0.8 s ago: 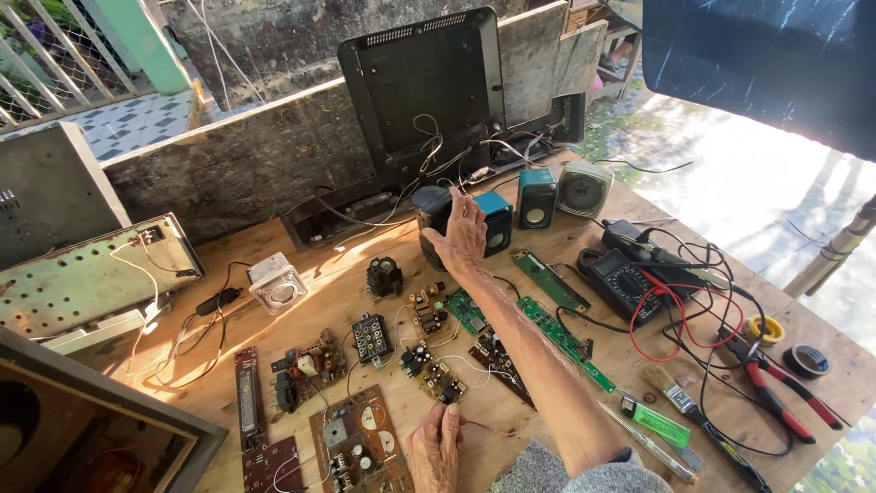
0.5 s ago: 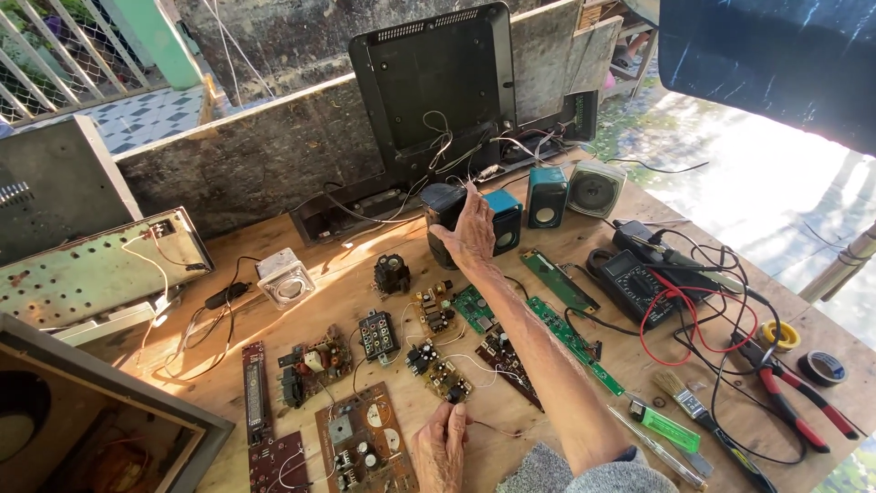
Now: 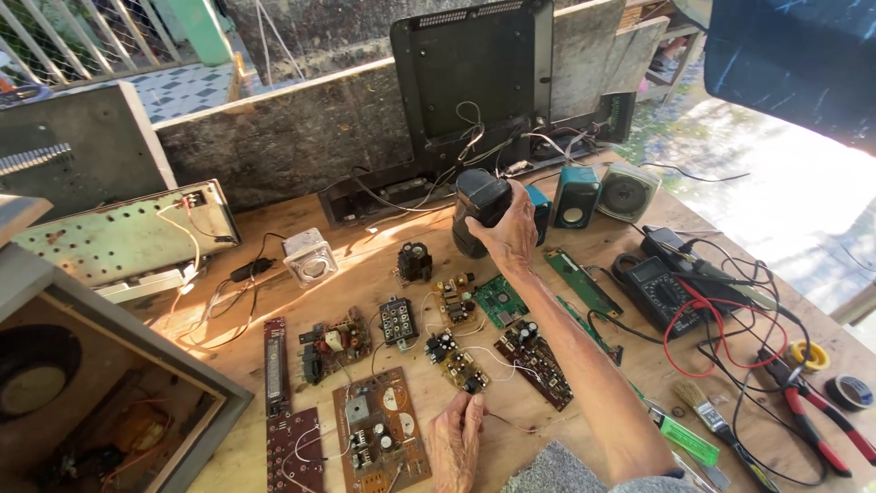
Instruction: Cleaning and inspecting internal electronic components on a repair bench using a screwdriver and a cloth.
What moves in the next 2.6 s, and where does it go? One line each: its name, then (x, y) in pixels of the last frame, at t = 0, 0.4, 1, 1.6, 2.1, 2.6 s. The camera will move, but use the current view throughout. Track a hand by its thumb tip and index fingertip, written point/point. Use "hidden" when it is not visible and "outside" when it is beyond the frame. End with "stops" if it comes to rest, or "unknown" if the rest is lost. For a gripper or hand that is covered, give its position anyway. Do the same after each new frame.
black portable speaker: (478, 212) (493, 290) (510, 413) (502, 417) (538, 289) (470, 213)
left hand: (480, 394)/(485, 419) (451, 396)/(465, 389) (472, 424)/(486, 386) (482, 424)/(476, 390) (480, 415)/(505, 400) (484, 409)/(506, 397)
right hand: (467, 219)/(508, 183) (514, 287)/(529, 234) (538, 402)/(528, 336) (526, 403)/(520, 337) (558, 276)/(573, 231) (459, 219)/(489, 184)

